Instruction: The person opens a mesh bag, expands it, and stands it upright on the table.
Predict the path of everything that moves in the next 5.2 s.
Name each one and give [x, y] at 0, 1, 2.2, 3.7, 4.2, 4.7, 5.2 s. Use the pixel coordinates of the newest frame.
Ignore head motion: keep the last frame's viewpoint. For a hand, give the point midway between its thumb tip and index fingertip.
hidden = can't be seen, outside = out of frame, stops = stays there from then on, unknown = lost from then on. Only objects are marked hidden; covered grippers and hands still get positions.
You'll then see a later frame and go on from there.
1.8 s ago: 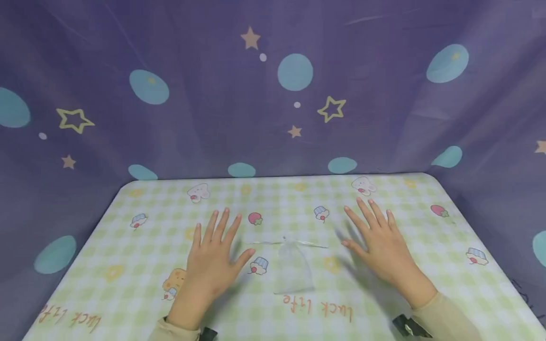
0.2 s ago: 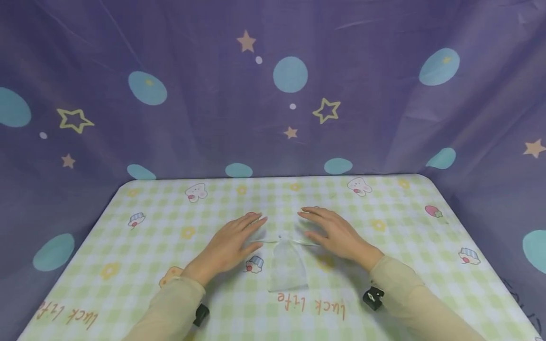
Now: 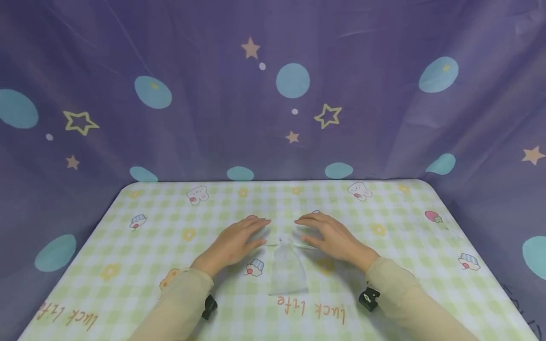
white mesh drawstring bag: [288, 269] [295, 271] [294, 261] [294, 254] stops
left hand: [262, 231] [278, 240] [278, 230] [278, 230] [278, 232] [275, 230] [274, 230]
right hand: [291, 230] [288, 245] [290, 231] [287, 229] [289, 229] stops

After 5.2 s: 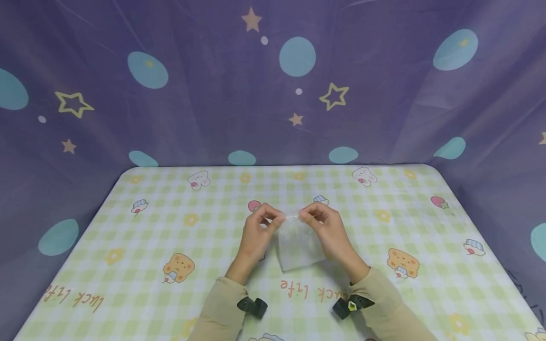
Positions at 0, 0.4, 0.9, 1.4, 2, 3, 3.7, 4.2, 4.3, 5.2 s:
white mesh drawstring bag: [298, 243] [295, 242] [296, 241] [293, 236] [293, 236] [294, 230] [294, 233] [294, 227] [296, 223] [292, 217]
left hand: [277, 217] [275, 215] [274, 214] [270, 213] [268, 214] [266, 214] [265, 218] [266, 215] [267, 212] [270, 210]
right hand: [294, 214] [295, 213] [298, 211] [301, 210] [303, 209] [308, 213] [311, 216] [312, 214] [312, 211] [308, 204]

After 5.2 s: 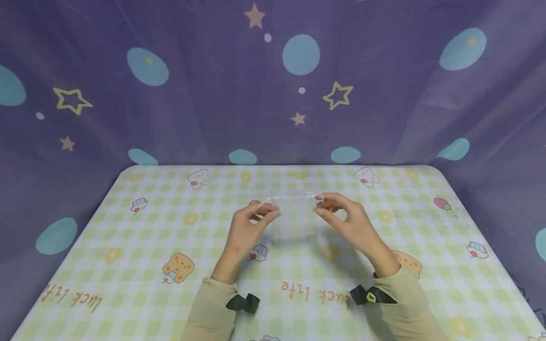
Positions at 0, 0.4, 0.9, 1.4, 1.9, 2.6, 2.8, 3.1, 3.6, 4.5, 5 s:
white mesh drawstring bag: [294, 218] [294, 215] [295, 211] [297, 205] [296, 211] [295, 210] [294, 214] [296, 223] [293, 220] [290, 230] [295, 233]
right hand: [311, 205] [306, 215] [307, 211] [310, 208] [308, 209] [316, 209] [310, 213] [307, 217] [307, 214] [299, 223] [303, 219]

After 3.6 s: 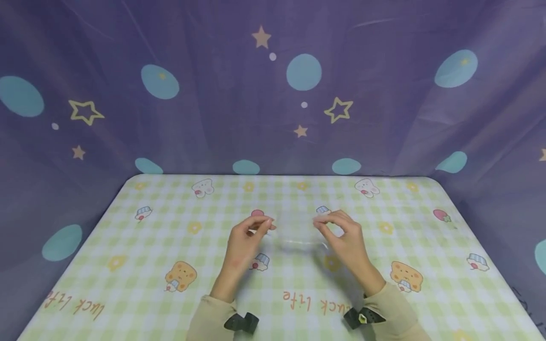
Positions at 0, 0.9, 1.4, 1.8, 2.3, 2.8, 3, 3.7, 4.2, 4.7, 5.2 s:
white mesh drawstring bag: [295, 228] [292, 237] [297, 241] [299, 244] [298, 243] [298, 248] [298, 251] [298, 242] stops
left hand: [267, 220] [271, 222] [279, 227] [285, 229] [283, 229] [286, 230] [288, 233] [287, 239] [286, 235] [290, 236] [286, 233]
right hand: [309, 222] [301, 231] [305, 227] [303, 226] [300, 231] [298, 232] [296, 234] [302, 223] [293, 230] [290, 237] [295, 233]

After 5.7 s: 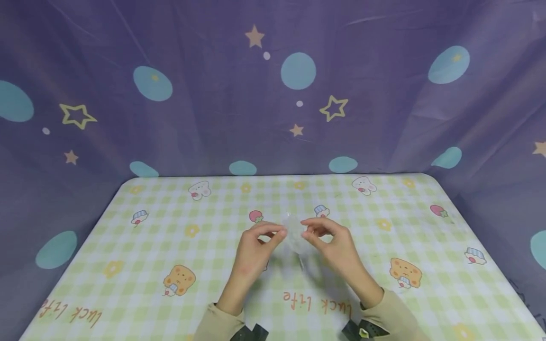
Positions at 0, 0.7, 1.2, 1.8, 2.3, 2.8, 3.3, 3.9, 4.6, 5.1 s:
white mesh drawstring bag: [295, 237] [297, 236] [295, 240] [295, 246] stops
right hand: [296, 228] [296, 233] [294, 232] [296, 231] [297, 231] [295, 234] stops

